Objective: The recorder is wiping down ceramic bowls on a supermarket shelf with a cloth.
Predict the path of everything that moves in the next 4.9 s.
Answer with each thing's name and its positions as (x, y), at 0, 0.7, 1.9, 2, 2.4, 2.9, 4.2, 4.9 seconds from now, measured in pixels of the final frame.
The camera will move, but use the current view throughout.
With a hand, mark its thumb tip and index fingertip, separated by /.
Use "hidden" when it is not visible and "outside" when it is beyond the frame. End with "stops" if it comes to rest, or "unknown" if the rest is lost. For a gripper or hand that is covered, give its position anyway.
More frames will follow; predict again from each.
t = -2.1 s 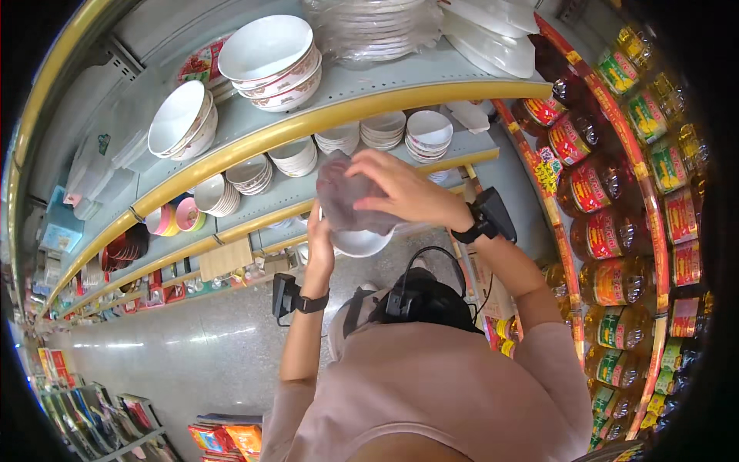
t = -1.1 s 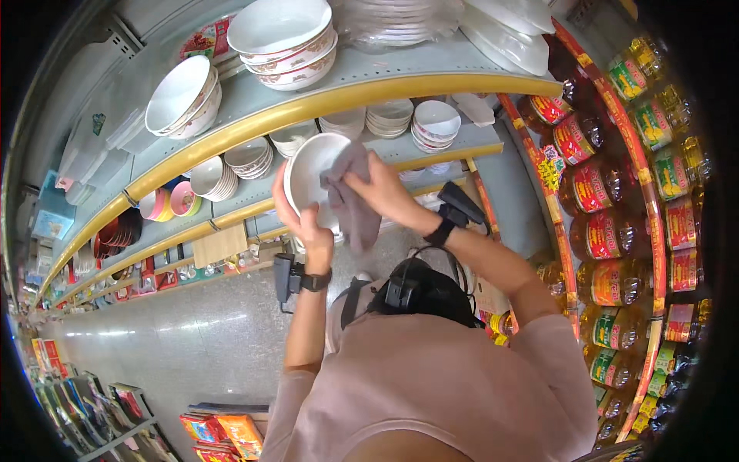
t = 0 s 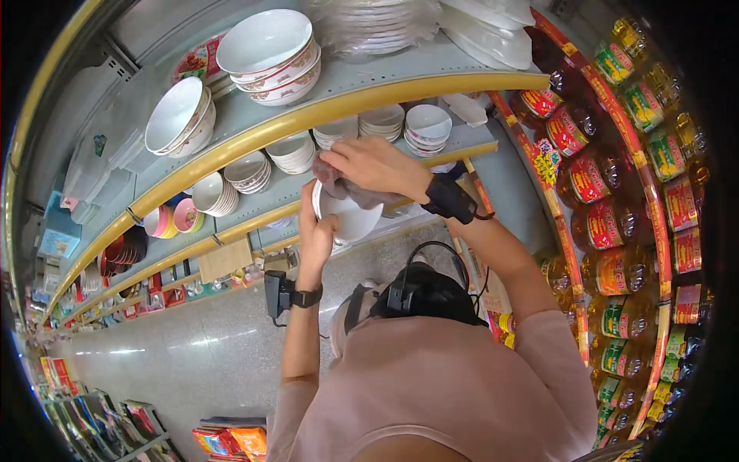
grey-purple cloth: (344, 182) (341, 189) (352, 192) (360, 178) (358, 177) (367, 151) (348, 183) (363, 215)
white ceramic bowl: (348, 208) (355, 214) (316, 171) (330, 183) (336, 190) (355, 199) (350, 191) (348, 185)
left hand: (331, 223)/(321, 182) (332, 222)/(319, 181) (329, 205)/(284, 176) (326, 205)/(295, 175) (320, 208)/(309, 175) (320, 195)/(329, 182) (320, 187)/(324, 170) (314, 185)/(322, 167)
right hand: (343, 171)/(329, 157) (359, 175)/(344, 157) (342, 170)/(341, 154) (354, 163)/(348, 141) (354, 172)/(355, 145) (372, 151)/(363, 120) (354, 189)/(342, 177) (373, 193)/(358, 186)

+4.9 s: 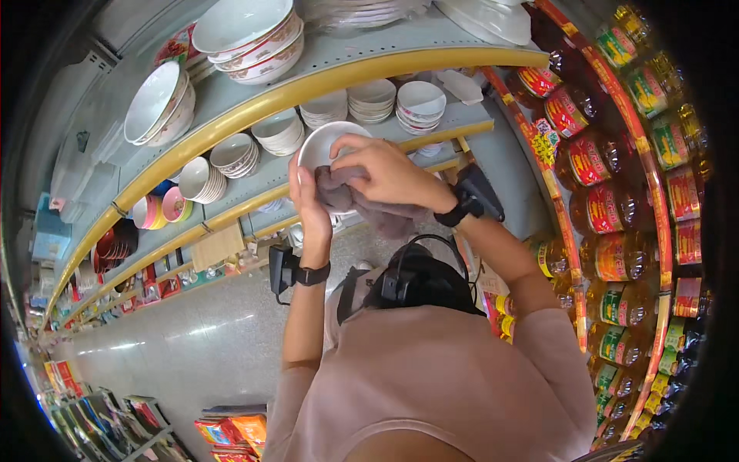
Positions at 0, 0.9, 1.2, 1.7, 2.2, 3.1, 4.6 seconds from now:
grey-purple cloth: (352, 196) (523, 171) (495, 124) (445, 112) (449, 110) (458, 105) (358, 187)
white ceramic bowl: (336, 165) (483, 125) (467, 90) hidden hidden hidden hidden
white ceramic bowl: (155, 103) (155, 103) (155, 103) (155, 103) (155, 103) (143, 113) (361, 214)
left hand: (300, 167)/(309, 148) (461, 124)/(448, 121) (436, 146)/(434, 150) (358, 220)/(362, 219) (126, 169)/(132, 176) (118, 137)/(111, 123) (330, 216)/(325, 186)
right hand: (363, 173)/(346, 166) (499, 130)/(500, 137) (467, 89)/(471, 90) (428, 78)/(435, 76) (417, 77)/(424, 74) (465, 85)/(471, 80) (358, 190)/(352, 161)

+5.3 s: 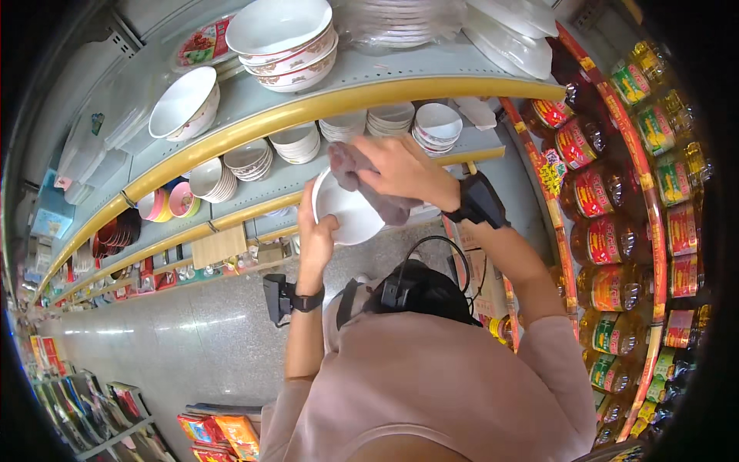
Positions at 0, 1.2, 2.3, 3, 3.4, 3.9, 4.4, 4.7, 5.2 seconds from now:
grey-purple cloth: (363, 180) (353, 172) (348, 203) (359, 186) (362, 177) (359, 204) (349, 177) (353, 174) (428, 185)
white ceramic bowl: (349, 206) (346, 202) (324, 175) (332, 193) (339, 193) (323, 180) (354, 185) (351, 188) (361, 181)
left hand: (335, 222)/(330, 178) (333, 219)/(313, 187) (319, 199)/(289, 168) (327, 208)/(313, 169) (327, 204)/(313, 172) (307, 197)/(295, 174) (298, 185)/(319, 175) (321, 186)/(327, 168) (323, 174)/(336, 164)
right hand: (363, 169)/(354, 142) (357, 165)/(353, 144) (341, 185)/(344, 170) (359, 171)/(361, 145) (363, 169)/(359, 145) (355, 187)/(374, 158) (357, 184)/(352, 175) (372, 191)/(362, 183) (429, 187)/(424, 175)

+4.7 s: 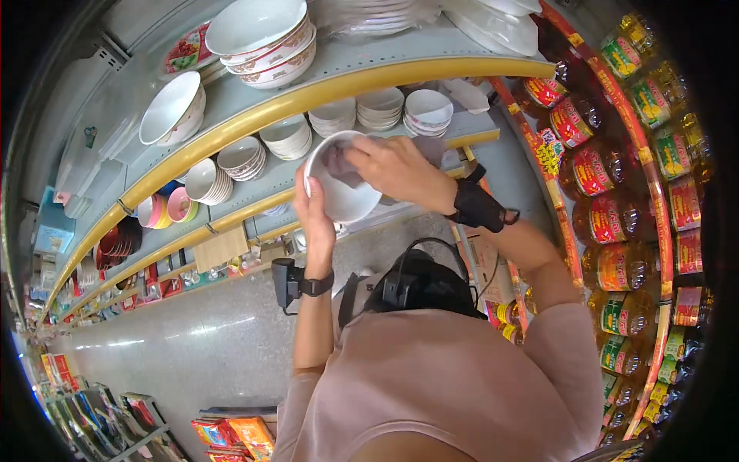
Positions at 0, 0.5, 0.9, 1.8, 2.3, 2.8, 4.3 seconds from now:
grey-purple cloth: (344, 164) (420, 170) (452, 166) (520, 174) (498, 135) (449, 117) (476, 155)
white ceramic bowl: (343, 178) (353, 170) (423, 157) (483, 137) (464, 99) hidden hidden
white ceramic bowl: (173, 111) (173, 111) (173, 111) (173, 111) (173, 111) (173, 111) (333, 217)
left hand: (311, 178)/(318, 160) (314, 166)/(328, 156) (400, 147)/(402, 140) (475, 109)/(471, 116) (462, 100)/(449, 104) (386, 168)/(383, 167) (296, 250)/(304, 237)
right hand: (364, 179)/(354, 172) (421, 172)/(416, 160) (446, 148)/(456, 128) (496, 138)/(500, 153) (481, 106)/(476, 113) (443, 74)/(447, 73) (486, 127)/(469, 118)

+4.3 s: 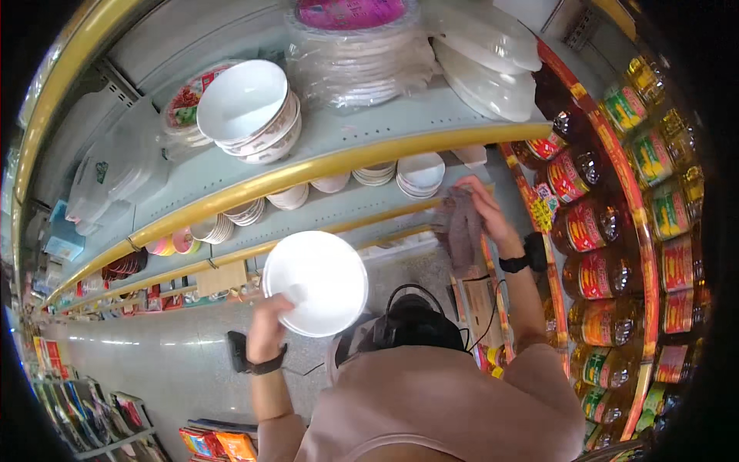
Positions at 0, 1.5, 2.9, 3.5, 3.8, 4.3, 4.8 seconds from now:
grey-purple cloth: (458, 225) (369, 253) (362, 248) (349, 257) (339, 227) (342, 225) (342, 262)
white ceramic bowl: (315, 283) (338, 255) (332, 255) (312, 243) (337, 257) (336, 257) (313, 241)
left hand: (283, 306)/(291, 294) (322, 268)/(318, 234) (318, 272)/(311, 244) (317, 269)/(290, 242) (319, 264)/(316, 233) (322, 268)/(317, 234) (313, 258)/(285, 231)
right hand: (470, 197)/(455, 186) (361, 236)/(366, 214) (356, 240)/(361, 221) (337, 238)/(341, 211) (349, 233)/(337, 214) (344, 238)/(338, 215) (330, 242)/(340, 216)

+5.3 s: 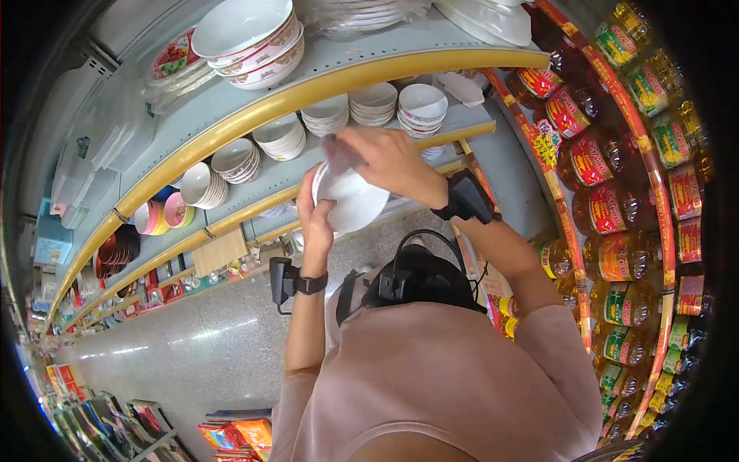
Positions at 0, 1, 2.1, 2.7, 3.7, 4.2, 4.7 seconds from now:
grey-purple cloth: (343, 155) (362, 194) (342, 172) (442, 177) (467, 117) hidden hidden
white ceramic bowl: (350, 194) (331, 177) (348, 181) (340, 166) hidden hidden hidden
left hand: (332, 203)/(321, 168) (332, 200)/(302, 172) (323, 186)/(320, 160) (299, 174)/(312, 160) (441, 144)/(441, 149) (393, 171)/(400, 174) (308, 135)/(318, 136)
right hand: (355, 162)/(349, 142) (351, 170)/(362, 143) (358, 190)/(348, 180) (422, 160)/(413, 159) (457, 81)/(456, 81) (435, 74)/(438, 74) (431, 74)/(436, 75)

